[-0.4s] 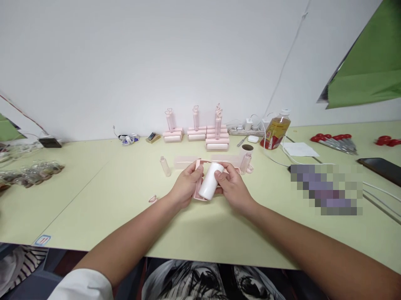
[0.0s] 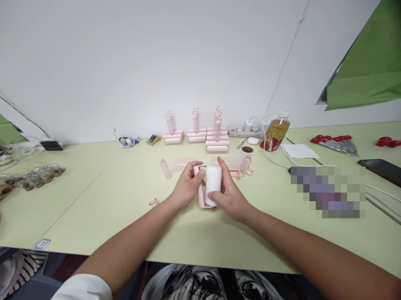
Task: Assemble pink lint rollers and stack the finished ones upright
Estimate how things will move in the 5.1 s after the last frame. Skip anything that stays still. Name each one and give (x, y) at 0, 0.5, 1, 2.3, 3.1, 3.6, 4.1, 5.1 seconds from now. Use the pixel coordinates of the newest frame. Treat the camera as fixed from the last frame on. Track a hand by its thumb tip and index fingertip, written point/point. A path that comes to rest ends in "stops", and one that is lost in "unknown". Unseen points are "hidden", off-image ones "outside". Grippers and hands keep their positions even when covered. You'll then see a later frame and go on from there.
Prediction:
white lint roll: (213, 183) (208, 187) (207, 188) (205, 193) (207, 187) (204, 188) hidden hidden
pink roller frame: (202, 188) (200, 194) (198, 193) (203, 203) (203, 196) (201, 198) (206, 198) hidden
clear pink roller handle: (165, 168) (165, 168) (165, 168) (165, 168) (165, 168) (165, 165) (204, 176) (221, 195)
pink heart-loop handle cap: (153, 202) (153, 202) (153, 202) (153, 202) hidden hidden hidden (198, 193)
left hand: (207, 169)/(203, 164) (204, 170)/(196, 174) (207, 174)/(190, 173) (192, 167)/(197, 170) (168, 198)/(160, 201) (174, 167)/(168, 173) (213, 181)/(204, 186) (202, 172)/(198, 184)
right hand: (209, 193)/(218, 159) (210, 199)/(201, 167) (210, 202)/(197, 171) (201, 200)/(197, 172) (208, 195)/(205, 170) (202, 194)/(201, 177) (201, 196)/(202, 182) (211, 197)/(204, 190)

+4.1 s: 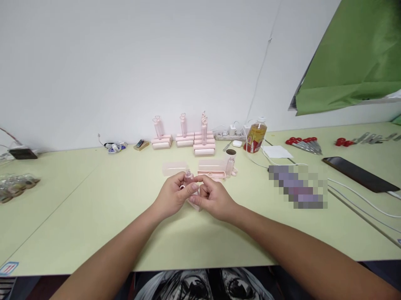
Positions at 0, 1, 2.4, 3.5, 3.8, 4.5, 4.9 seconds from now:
white lint roll: hidden hidden (222, 156) (216, 164) (213, 168) (228, 152) (184, 170)
pink roller frame: (193, 201) hidden (214, 162) (208, 169) (204, 174) (224, 163) (189, 177)
clear pink roller handle: (189, 179) (204, 196) (190, 172) (189, 173) (186, 177) (206, 178) (200, 199)
pink heart-loop handle cap: hidden (183, 196) (172, 182) (169, 181) (176, 184) (193, 194) (213, 219)
left hand: (199, 184)/(191, 189) (188, 175)/(186, 187) (182, 184)/(181, 177) (180, 181)/(181, 175) (180, 185)/(181, 180) (177, 171)/(180, 166) (173, 171)/(170, 163)
right hand: (189, 200)/(190, 186) (197, 200)/(190, 193) (219, 160)/(217, 154) (211, 167)/(216, 160) (207, 172)/(212, 165) (206, 176)/(203, 178) (191, 192)/(193, 191)

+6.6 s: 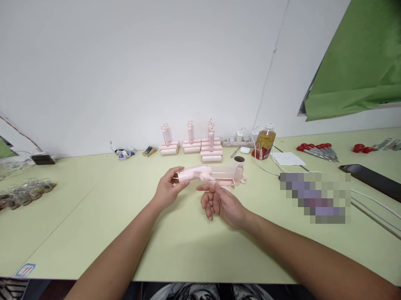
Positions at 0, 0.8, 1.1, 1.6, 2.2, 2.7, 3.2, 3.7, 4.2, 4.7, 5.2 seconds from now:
white lint roll: (191, 174) (191, 152) stops
pink roller frame: (194, 178) (191, 155) stops
clear pink roller handle: (204, 175) (189, 141) stops
pink heart-loop handle cap: (211, 179) (188, 129) (190, 127) stops
translucent roller cover: (189, 174) (191, 151) stops
white lint roll: (238, 166) (238, 166) (238, 166) (240, 163) (220, 179) (198, 188) (200, 190) (200, 189) (207, 196) (204, 193) (202, 193)
pink round end cap: hidden (226, 190) (226, 190) (226, 190) (226, 190) (226, 190) (225, 191) (223, 188) (217, 185) (209, 184) (207, 184)
left hand: (188, 181)/(184, 170) (186, 153)/(183, 150) (187, 150)/(180, 146) (198, 174)/(198, 174) (214, 206)/(206, 173) (206, 197)/(201, 185) (206, 201)/(203, 184) (207, 199)/(204, 184) (212, 206)/(212, 189) (212, 203)/(209, 188) (209, 200)/(205, 183)
right hand: (213, 183)/(198, 190) (197, 203)/(192, 206) (212, 188)/(208, 188) (245, 164)/(240, 162) (235, 176)/(232, 174) (243, 163)/(241, 163) (228, 196)/(230, 200) (223, 193)/(226, 199) (217, 188)/(217, 186) (214, 190)/(211, 189) (217, 196)/(211, 181)

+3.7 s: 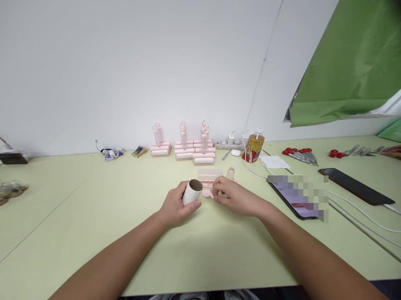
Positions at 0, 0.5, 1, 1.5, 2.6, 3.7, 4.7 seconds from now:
white lint roll: (192, 193) (198, 200) (196, 196) (194, 196) (183, 185) (199, 190) (187, 187)
pink round end cap: (215, 191) (209, 188) (201, 187) (200, 188) hidden hidden hidden
pink round end cap: (206, 193) hidden hidden hidden (209, 200) (209, 182) hidden
left hand: (199, 202)/(196, 187) (204, 210)/(204, 193) (204, 207)/(201, 191) (201, 204)/(197, 186) (172, 174)/(177, 175) (193, 185)/(193, 194) (196, 194)/(186, 171)
right hand: (215, 196)/(218, 202) (209, 191)/(209, 189) (206, 193)/(203, 193) (209, 199)/(203, 185) (211, 203)/(209, 204) (210, 187)/(209, 177) (209, 189)/(205, 180)

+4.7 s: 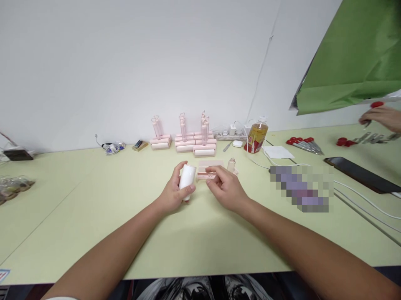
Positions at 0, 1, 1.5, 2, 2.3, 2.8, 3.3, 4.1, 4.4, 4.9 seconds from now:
white lint roll: (187, 178) (175, 172) (183, 177) (189, 183) (192, 188) (190, 192) (195, 193) (196, 191) (193, 184) (181, 175)
pink roller frame: (205, 175) (208, 177) (196, 204) (199, 206) (199, 203) (197, 204) (201, 203) (197, 199) (199, 186) (187, 183)
left hand: (196, 185)/(186, 163) (177, 169)/(172, 158) (185, 173)/(182, 163) (192, 180)/(191, 169) (197, 185)/(197, 173) (192, 193)/(199, 175) (203, 202)/(210, 186) (202, 195)/(211, 184) (200, 191)/(202, 178) (188, 173)/(186, 171)
right hand: (209, 180)/(205, 171) (220, 185)/(221, 183) (211, 198)/(204, 194) (201, 187)/(208, 194) (201, 180)/(206, 189) (200, 184)/(204, 186) (201, 185)/(204, 191) (200, 185)/(205, 185) (201, 189)/(204, 179) (232, 158)/(238, 147)

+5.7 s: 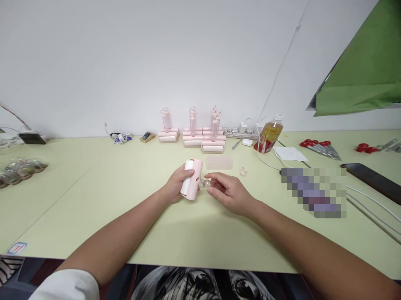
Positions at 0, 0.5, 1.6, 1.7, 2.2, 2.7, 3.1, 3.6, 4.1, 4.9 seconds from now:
white lint roll: (187, 177) (189, 178) (178, 169) (180, 168) (185, 174) (185, 173) (187, 174) (183, 164) (195, 156) (218, 168)
pink roller frame: (195, 179) (197, 181) (186, 170) (188, 169) (193, 175) (193, 176) (194, 178) (194, 169) (196, 165) (211, 174)
clear pink roller handle: (209, 183) (214, 187) (205, 167) (207, 167) (210, 174) (210, 177) (212, 180) (211, 175) (198, 184) (195, 190)
pink heart-loop handle cap: (243, 172) (243, 172) (239, 170) (234, 166) (225, 173) (227, 180) (233, 184) (227, 186) (199, 202) (179, 204)
translucent roller cover: (219, 163) (219, 163) (219, 163) (219, 163) (219, 163) (219, 163) (219, 163) (219, 163) (220, 162) (226, 156)
left hand: (196, 171)/(197, 169) (199, 175)/(197, 169) (189, 163)/(185, 162) (191, 164)/(186, 162) (197, 168)/(191, 165) (199, 172)/(193, 166) (201, 174)/(194, 167) (205, 181)/(212, 169) (205, 178)/(206, 181) (208, 183)/(204, 182)
right hand: (208, 189)/(204, 181) (211, 189)/(203, 182) (237, 165)/(241, 169) (232, 160)/(236, 164) (222, 169)/(222, 167) (222, 175)/(221, 173) (225, 167)/(225, 177) (220, 171)/(216, 165) (225, 163)/(225, 152) (232, 162)/(229, 152)

